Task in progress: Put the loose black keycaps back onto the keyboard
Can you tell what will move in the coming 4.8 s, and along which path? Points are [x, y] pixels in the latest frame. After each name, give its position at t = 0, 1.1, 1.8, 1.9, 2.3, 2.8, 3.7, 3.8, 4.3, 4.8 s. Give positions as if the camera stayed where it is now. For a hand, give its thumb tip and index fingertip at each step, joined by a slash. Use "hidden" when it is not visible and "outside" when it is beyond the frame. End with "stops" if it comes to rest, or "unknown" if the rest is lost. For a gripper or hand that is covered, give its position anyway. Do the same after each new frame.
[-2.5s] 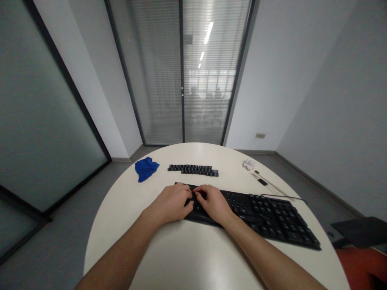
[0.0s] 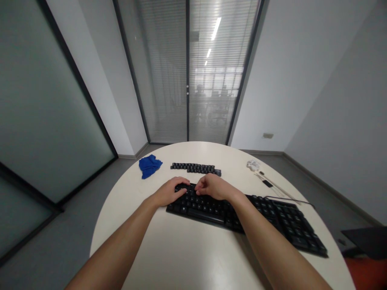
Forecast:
black keycap: [189, 171] [189, 171] [189, 171] [189, 171] [189, 171] [189, 171] [187, 170] [187, 170] [198, 192] [197, 194]
right hand: [199, 193]/[196, 192] [199, 199]/[197, 194] [200, 193]/[198, 196] [200, 193]/[198, 196] [201, 194]/[200, 196] [199, 192]/[199, 194] [189, 169]/[188, 171] [189, 171]/[188, 172] [201, 194]/[198, 193] [200, 196]/[196, 195]

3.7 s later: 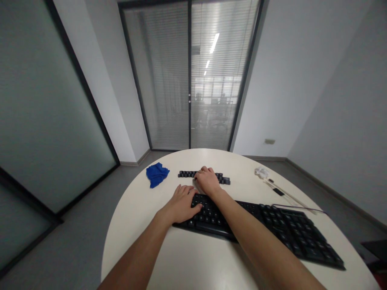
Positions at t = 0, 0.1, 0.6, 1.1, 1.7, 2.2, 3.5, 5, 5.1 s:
black keycap: [195, 179] [195, 179] [209, 203] [208, 205] [207, 206] [208, 206] [209, 205] hidden hidden
black keycap: [201, 179] [201, 179] [201, 179] [201, 179] [201, 179] [201, 179] [201, 179] [200, 183] [204, 186]
right hand: [197, 178]/[196, 180] [197, 179]/[196, 180] [213, 204]/[209, 203] [212, 206]/[208, 205] [211, 207]/[207, 206] [213, 206]/[208, 207] [212, 206]/[209, 207] [204, 185]/[200, 184] [209, 188]/[204, 185]

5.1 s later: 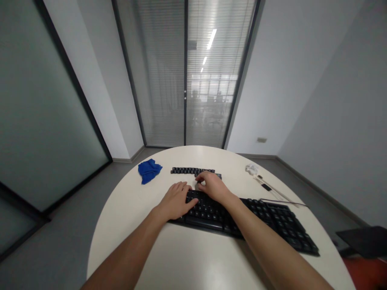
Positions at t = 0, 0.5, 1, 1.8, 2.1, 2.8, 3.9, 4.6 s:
black keycap: [197, 182] [204, 200] [204, 201] [203, 201] [203, 201] [203, 203] [202, 204] hidden
right hand: [201, 184]/[197, 181] [205, 203]/[201, 198] [203, 203]/[201, 200] [203, 202]/[201, 203] [203, 202]/[202, 203] [205, 204]/[202, 205] [204, 209]/[201, 208] [200, 178]/[196, 173]

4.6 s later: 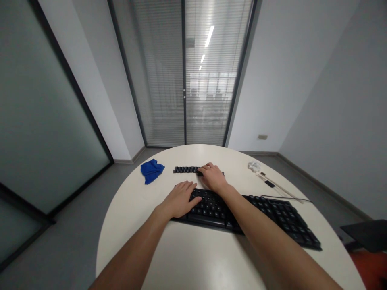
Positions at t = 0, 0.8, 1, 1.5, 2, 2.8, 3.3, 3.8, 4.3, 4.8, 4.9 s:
black keyboard: [239, 213] [239, 213] [239, 213] [239, 213] [239, 213] [239, 213] [238, 214] [227, 207] stops
black keycap: [199, 173] [213, 192] [215, 199] [214, 199] [213, 201] [216, 197] hidden hidden hidden hidden hidden
black keycap: [204, 175] [204, 175] [204, 175] [204, 175] [204, 175] [204, 175] [204, 175] [204, 175] [202, 174] [204, 179] [207, 183]
left hand: [201, 198]/[197, 185] [201, 198]/[198, 187] [201, 199]/[198, 187] [201, 199]/[199, 187] [201, 199]/[199, 187] [211, 205]/[214, 203] [215, 210]/[214, 206] [206, 202]/[205, 199] [205, 202]/[205, 188] stops
right hand: [203, 177]/[199, 172] [215, 194]/[213, 192] [215, 202]/[214, 199] [215, 201]/[213, 199] [215, 203]/[210, 205] [221, 198]/[216, 197] [217, 196]/[213, 193] [208, 190]/[205, 189] [204, 176]/[202, 174] [207, 179]/[205, 177] [209, 183]/[207, 182]

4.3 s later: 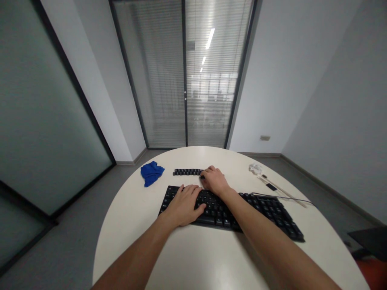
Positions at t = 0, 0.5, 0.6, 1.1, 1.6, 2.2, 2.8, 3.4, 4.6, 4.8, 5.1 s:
black keycap: [201, 176] [204, 182] [206, 186] [209, 200] [208, 200] [208, 199] [210, 199] [210, 201] hidden hidden hidden
right hand: [203, 179]/[202, 177] [206, 181]/[204, 180] [209, 186]/[206, 185] [210, 202]/[207, 199] [211, 203]/[207, 200] [211, 201]/[206, 200] [210, 200]/[207, 201] [213, 205]/[207, 204] [213, 187]/[211, 188] [211, 180]/[208, 176] [208, 179]/[206, 178]

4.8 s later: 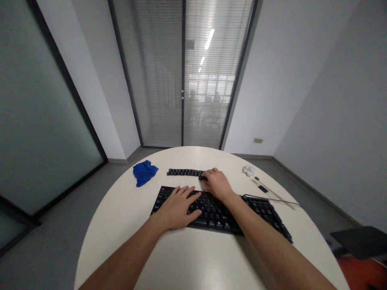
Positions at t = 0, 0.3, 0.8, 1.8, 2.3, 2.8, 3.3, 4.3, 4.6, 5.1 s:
black keycap: [201, 177] [200, 178] [208, 190] [209, 200] [209, 203] [209, 202] hidden hidden hidden hidden
black keycap: [204, 178] [204, 178] [204, 178] [204, 178] [204, 178] [204, 178] [205, 178] [212, 202] [212, 203] [215, 200]
left hand: [200, 212]/[202, 194] [200, 212]/[202, 194] [200, 212]/[204, 198] [199, 214]/[208, 205] [206, 229]/[208, 205] [205, 230]/[208, 205] [206, 230]/[208, 202] [206, 230]/[208, 202] [206, 229]/[209, 200] [205, 229]/[213, 202]
right hand: [205, 181]/[202, 177] [202, 180]/[200, 179] [210, 191]/[207, 189] [213, 201]/[207, 201] [211, 206]/[207, 205] [212, 201]/[210, 204] [207, 181]/[205, 178] [213, 204]/[211, 203] [214, 205]/[211, 204] [218, 202]/[214, 200]

